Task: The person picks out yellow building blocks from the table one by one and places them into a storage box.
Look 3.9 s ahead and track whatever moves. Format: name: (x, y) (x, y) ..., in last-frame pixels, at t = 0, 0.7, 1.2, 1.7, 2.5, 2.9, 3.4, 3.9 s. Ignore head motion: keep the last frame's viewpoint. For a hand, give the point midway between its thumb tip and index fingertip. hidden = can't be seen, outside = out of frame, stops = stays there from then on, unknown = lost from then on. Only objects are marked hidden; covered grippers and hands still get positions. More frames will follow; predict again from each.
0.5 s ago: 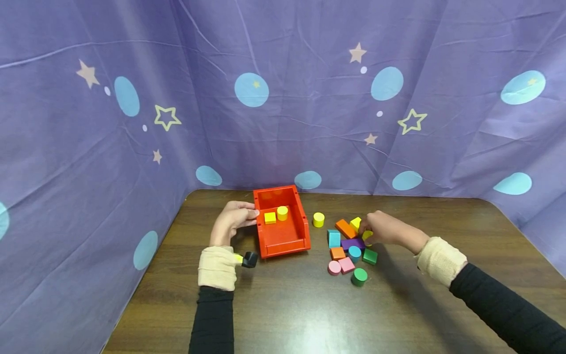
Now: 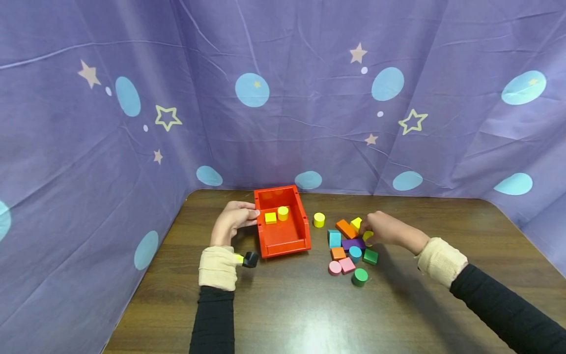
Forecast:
yellow cylinder block: (368, 237) (370, 237) (377, 229) (392, 207) (385, 160) (368, 146) (358, 141) hidden
right hand: (356, 240) (359, 239) (367, 232) (383, 211) (376, 165) (359, 152) (349, 146) unknown

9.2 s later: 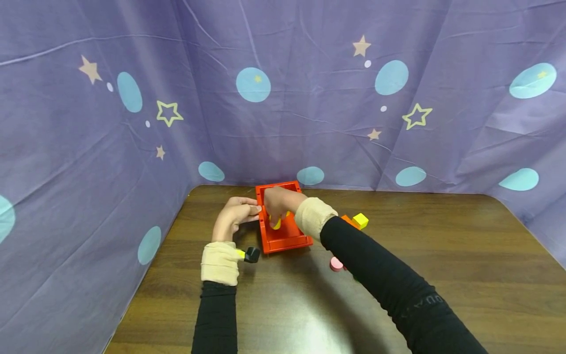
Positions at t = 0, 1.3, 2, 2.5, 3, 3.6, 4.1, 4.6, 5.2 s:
right hand: (266, 223) (265, 227) (265, 227) (265, 228) (265, 229) (267, 230) (269, 223) (285, 202) (306, 184)

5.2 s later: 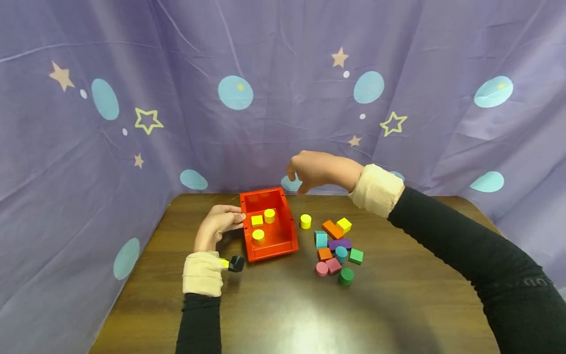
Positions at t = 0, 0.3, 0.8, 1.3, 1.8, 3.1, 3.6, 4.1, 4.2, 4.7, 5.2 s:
right hand: (290, 190) (296, 196) (297, 205) (295, 213) (296, 220) (294, 225) (295, 225) (295, 225) (295, 225) (296, 225) (298, 220)

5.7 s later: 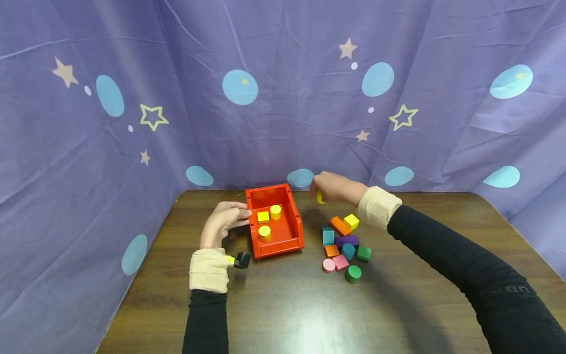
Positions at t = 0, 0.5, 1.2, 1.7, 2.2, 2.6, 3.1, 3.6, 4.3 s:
yellow cylinder block: (320, 197) (326, 174) (320, 150) (298, 152) (272, 168) (263, 176) (266, 186) (267, 201) (275, 215)
right hand: (313, 196) (319, 173) (315, 150) (292, 152) (265, 168) (257, 178) (257, 188) (259, 202) (265, 216)

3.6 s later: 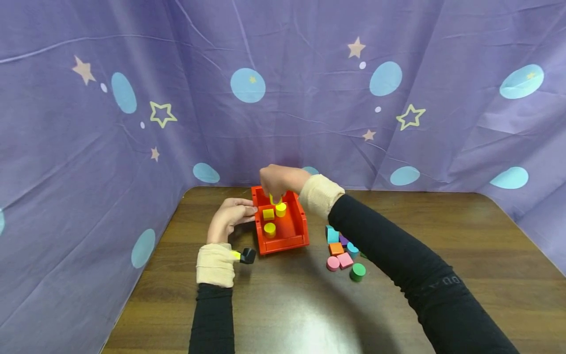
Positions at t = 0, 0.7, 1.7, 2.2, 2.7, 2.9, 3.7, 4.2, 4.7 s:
yellow cylinder block: (274, 199) (281, 213) (284, 219) stops
right hand: (266, 199) (271, 213) (275, 219) (278, 213) stops

